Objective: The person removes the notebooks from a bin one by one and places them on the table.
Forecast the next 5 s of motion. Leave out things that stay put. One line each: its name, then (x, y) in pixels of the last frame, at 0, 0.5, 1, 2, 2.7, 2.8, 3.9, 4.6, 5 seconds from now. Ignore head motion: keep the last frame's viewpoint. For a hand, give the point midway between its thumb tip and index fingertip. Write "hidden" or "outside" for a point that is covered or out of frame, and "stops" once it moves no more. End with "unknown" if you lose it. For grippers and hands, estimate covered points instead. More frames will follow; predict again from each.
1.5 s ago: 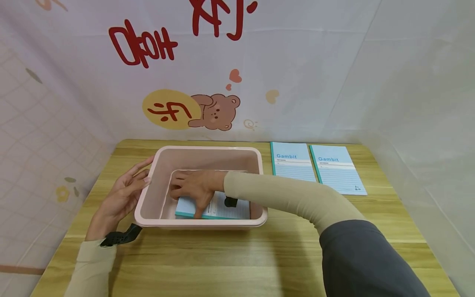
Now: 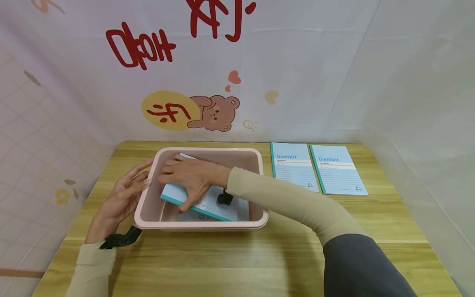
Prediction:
light blue Gambit notebook: (204, 190) (201, 189) (203, 186) (238, 145) (293, 142) (297, 148) (306, 203) (305, 224) (306, 227)
right hand: (167, 199) (166, 190) (173, 174) (223, 105) (282, 107) (288, 116) (287, 176) (282, 196) (283, 198)

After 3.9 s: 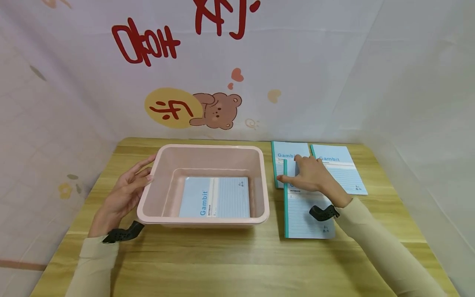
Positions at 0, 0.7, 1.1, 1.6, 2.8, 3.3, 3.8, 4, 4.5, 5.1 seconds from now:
light blue Gambit notebook: (307, 200) (306, 221) (306, 223) (307, 227) stops
right hand: (288, 174) (283, 194) (283, 195) (283, 191) (263, 152) (238, 152) (212, 159) (203, 163) (187, 185) (178, 203)

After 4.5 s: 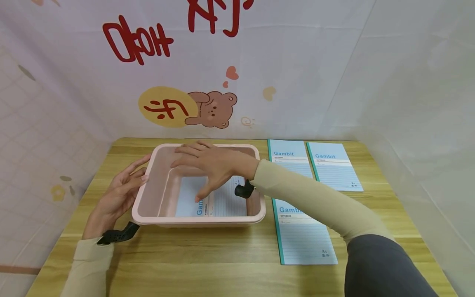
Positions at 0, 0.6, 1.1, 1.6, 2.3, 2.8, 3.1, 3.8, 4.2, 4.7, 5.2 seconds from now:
light blue Gambit notebook: (212, 198) (212, 198) (212, 198) (212, 200) (213, 199) (213, 194) (209, 188) (202, 181) (205, 178) (218, 167) (240, 145)
right hand: (182, 185) (174, 203) (179, 212) (185, 212) (182, 209) (181, 209) (174, 203) (167, 186) (170, 173) (183, 146) (214, 109)

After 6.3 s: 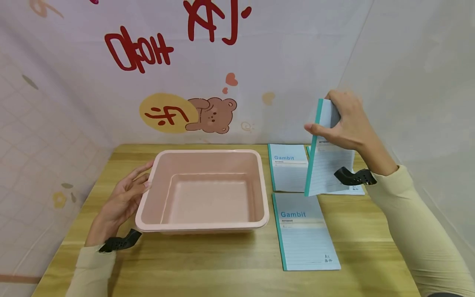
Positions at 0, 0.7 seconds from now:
light blue Gambit notebook: (332, 150) (358, 193)
right hand: (319, 118) (333, 167)

